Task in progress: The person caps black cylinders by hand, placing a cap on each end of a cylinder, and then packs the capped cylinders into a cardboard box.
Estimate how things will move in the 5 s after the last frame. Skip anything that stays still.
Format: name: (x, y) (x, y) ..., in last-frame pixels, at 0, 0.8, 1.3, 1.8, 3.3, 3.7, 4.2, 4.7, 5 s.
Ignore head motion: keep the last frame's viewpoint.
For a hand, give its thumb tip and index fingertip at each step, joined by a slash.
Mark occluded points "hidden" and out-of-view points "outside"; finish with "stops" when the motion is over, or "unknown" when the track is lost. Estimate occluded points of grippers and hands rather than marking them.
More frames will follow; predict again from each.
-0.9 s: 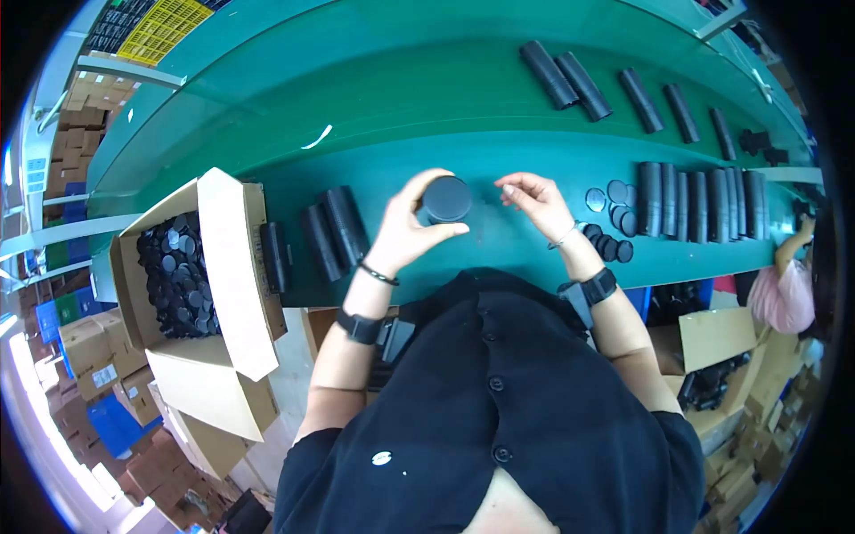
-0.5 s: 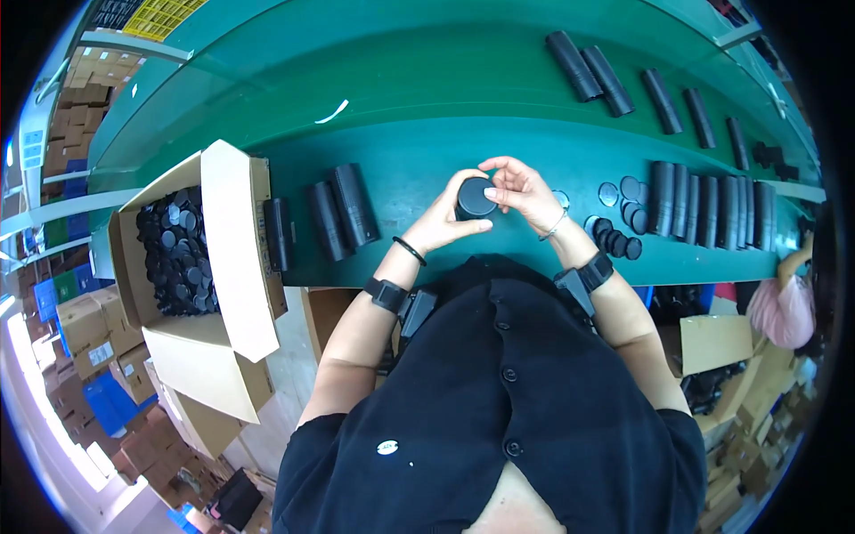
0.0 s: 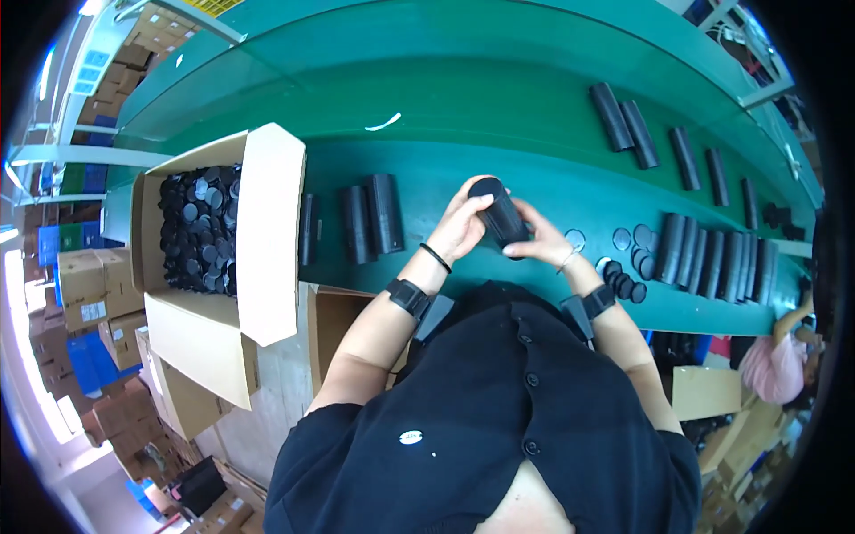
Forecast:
black cylinder: (500, 214) (536, 94) (529, 103) stops
black cylinder: (385, 214) (451, 206) (482, 224) (452, 199) (472, 102) stops
black cylinder: (357, 224) (357, 224) (357, 224) (357, 224) (450, 217) (435, 209) (451, 96) (445, 101) (445, 101)
black cylinder: (309, 228) (309, 228) (309, 228) (309, 228) hidden hidden hidden (387, 201) (418, 214)
left hand: (489, 195)/(495, 179) (459, 220)/(443, 178) (494, 246)/(491, 207) (435, 184)/(435, 168) (466, 242)/(453, 202) (434, 196)/(420, 177) (325, 214)/(300, 208) (423, 223)/(409, 185) (449, 236)/(444, 202)
right hand: (507, 235)/(507, 200) (543, 124)/(548, 100) (502, 225)/(489, 206) (470, 235)/(469, 187) (461, 201)/(450, 194) (450, 243)/(450, 193) (455, 124)/(472, 87) (429, 161)/(427, 158) (450, 209)/(443, 202)

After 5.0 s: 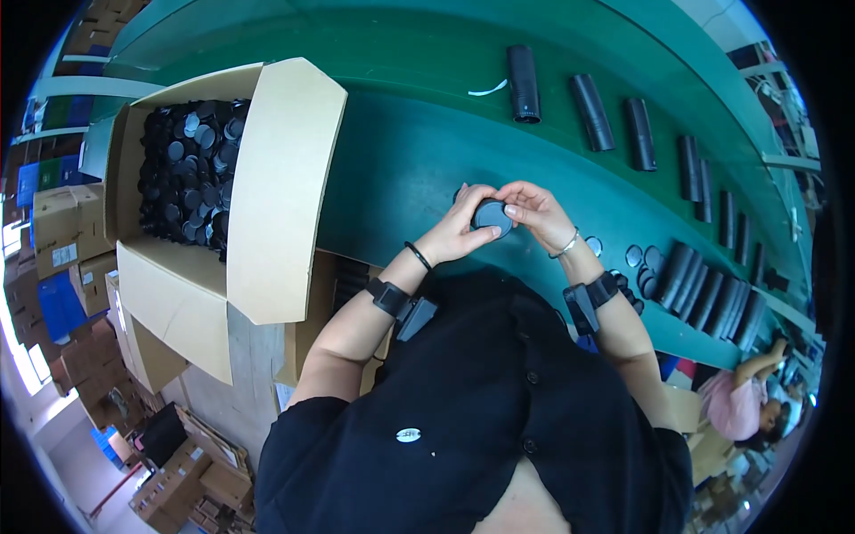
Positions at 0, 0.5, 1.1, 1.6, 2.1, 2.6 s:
black cylinder: (488, 214) (492, 216) (496, 231) (499, 238) (494, 228) (492, 221)
left hand: (498, 235)/(498, 195) (488, 236)/(494, 187) (497, 248)/(495, 204) (494, 255)/(495, 206) (489, 247)/(488, 202) (490, 238)/(483, 200)
right hand: (508, 207)/(499, 196) (503, 219)/(497, 189) (493, 247)/(495, 196) (493, 256)/(501, 204) (486, 248)/(497, 198) (487, 239)/(491, 190)

